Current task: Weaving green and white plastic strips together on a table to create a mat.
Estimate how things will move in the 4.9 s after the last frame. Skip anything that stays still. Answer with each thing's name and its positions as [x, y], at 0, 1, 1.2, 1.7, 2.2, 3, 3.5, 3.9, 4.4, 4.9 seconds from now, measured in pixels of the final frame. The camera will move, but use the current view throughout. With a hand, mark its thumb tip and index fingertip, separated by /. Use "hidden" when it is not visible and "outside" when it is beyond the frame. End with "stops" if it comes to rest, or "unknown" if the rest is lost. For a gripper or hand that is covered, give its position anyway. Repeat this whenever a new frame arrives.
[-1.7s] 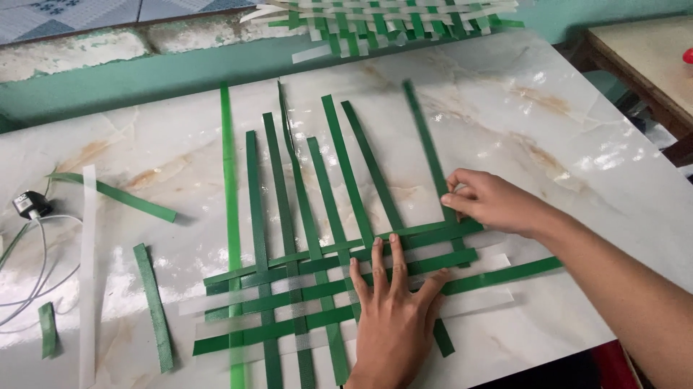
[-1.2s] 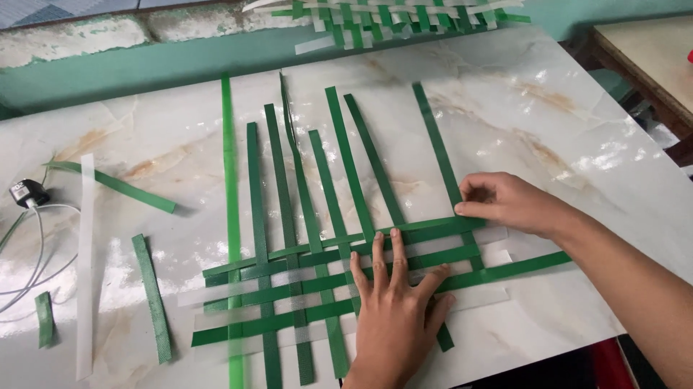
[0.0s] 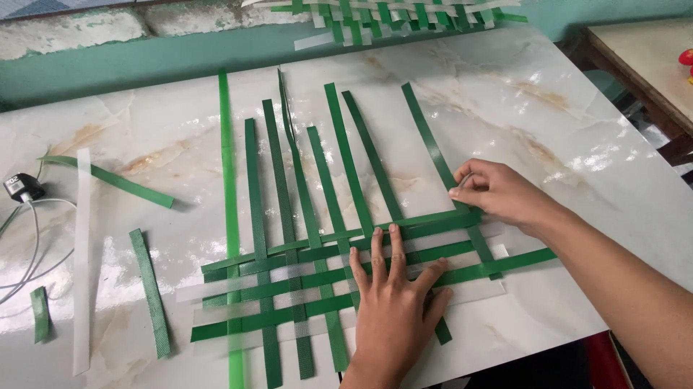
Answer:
dark green plastic strip: [449, 182] [535, 74] [473, 110] [462, 134] [492, 75] [514, 110] [464, 145] [456, 154] [457, 151] [457, 136]
left hand: [448, 288]/[443, 264] [453, 290]/[444, 258] [455, 289]/[448, 251] [453, 286]/[444, 253] [453, 288]/[449, 248] [451, 286]/[447, 258] stops
right hand: [450, 192]/[456, 190] [496, 120]/[507, 120] [456, 149]/[455, 134] [458, 148]/[455, 141] [471, 149]/[476, 143] [487, 160]/[495, 164] [462, 155]/[468, 147] [457, 162]/[462, 147] [458, 159]/[465, 143] [460, 162]/[460, 155]

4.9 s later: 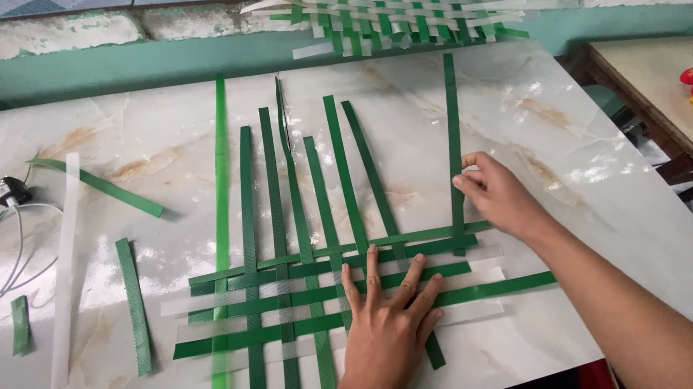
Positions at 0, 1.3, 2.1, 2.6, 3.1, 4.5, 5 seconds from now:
dark green plastic strip: [455, 151] [474, 139] [443, 182] [437, 179] [440, 179] [432, 205] [426, 207]
right hand: [457, 178]/[458, 170] [463, 181]/[472, 183] [444, 195]/[448, 185] [439, 195]/[447, 183] [440, 201]/[452, 206] [438, 202]/[437, 213] [422, 205]/[440, 221]

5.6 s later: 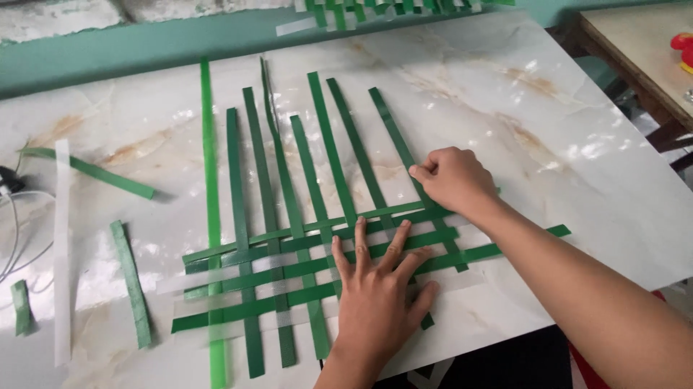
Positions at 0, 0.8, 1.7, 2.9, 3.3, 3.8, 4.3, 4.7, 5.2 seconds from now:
right hand: [414, 168]/[429, 186] [410, 171]/[428, 186] [459, 279]/[467, 276] [455, 266]/[461, 277] [450, 270]/[469, 275] [453, 279]/[446, 281] [477, 274]/[470, 292] [481, 275]/[473, 293] [464, 263]/[471, 271]

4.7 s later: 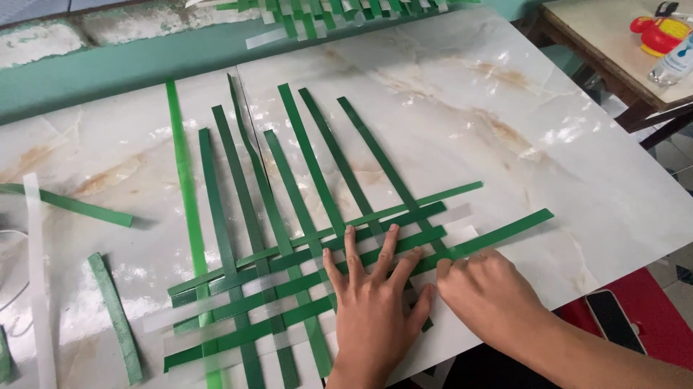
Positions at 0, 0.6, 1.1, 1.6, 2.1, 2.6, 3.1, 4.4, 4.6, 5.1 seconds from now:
right hand: [473, 274]/[467, 293] [456, 264]/[464, 272] [426, 211]/[405, 192] [439, 231]/[414, 204] [473, 314]/[463, 282] [472, 302]/[459, 278] [457, 285]/[448, 264] [459, 267]/[472, 266] [458, 266]/[471, 271] [464, 261]/[470, 271]

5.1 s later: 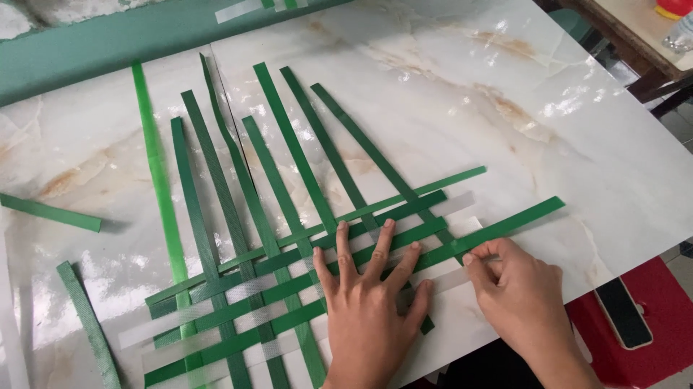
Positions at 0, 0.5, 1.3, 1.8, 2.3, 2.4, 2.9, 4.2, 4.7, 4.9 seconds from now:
dark green plastic strip: [391, 172] [391, 171] [390, 172] [392, 170] [393, 171] [395, 170] [400, 175] [410, 210] [402, 216] [402, 216]
left hand: [428, 281]/[419, 245] [428, 282]/[419, 245] [430, 280]/[420, 245] [430, 282]/[421, 245] [432, 281]/[420, 245] [430, 280]/[421, 246] [428, 278]/[421, 246] [443, 284]/[429, 254] [417, 276]/[406, 223] [420, 280]/[379, 208]
right hand: [468, 257]/[474, 266] [462, 263]/[473, 265] [464, 254]/[474, 265] [472, 254]/[478, 267] [473, 254]/[476, 266] [473, 255]/[475, 269] [457, 276]/[470, 282] [454, 322]/[388, 186] [442, 328]/[386, 191] [440, 325]/[388, 188]

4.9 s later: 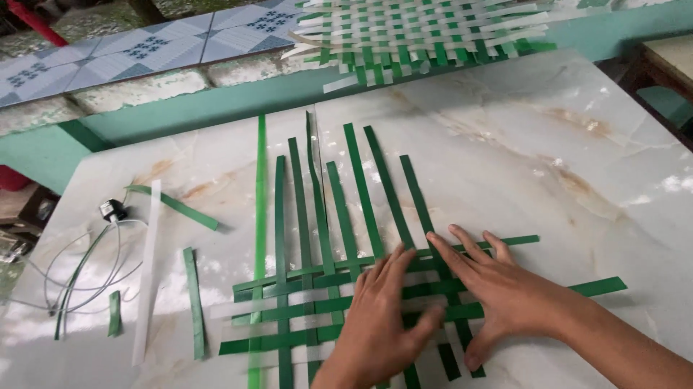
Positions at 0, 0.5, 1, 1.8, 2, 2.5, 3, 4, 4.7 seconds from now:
left hand: [440, 315]/[417, 248] [443, 360]/[418, 248] [436, 362]/[409, 247] [416, 335]/[396, 235] [318, 309]/[317, 232] [327, 372]/[321, 262] [332, 363]/[327, 252] [338, 361]/[330, 263] [336, 360]/[325, 260]
right hand: [457, 368]/[429, 234] [456, 371]/[430, 234] [457, 379]/[421, 238] [443, 358]/[421, 229] [470, 355]/[447, 222] [475, 346]/[449, 229] [476, 338]/[448, 227] [480, 353]/[439, 230] [475, 357]/[439, 232]

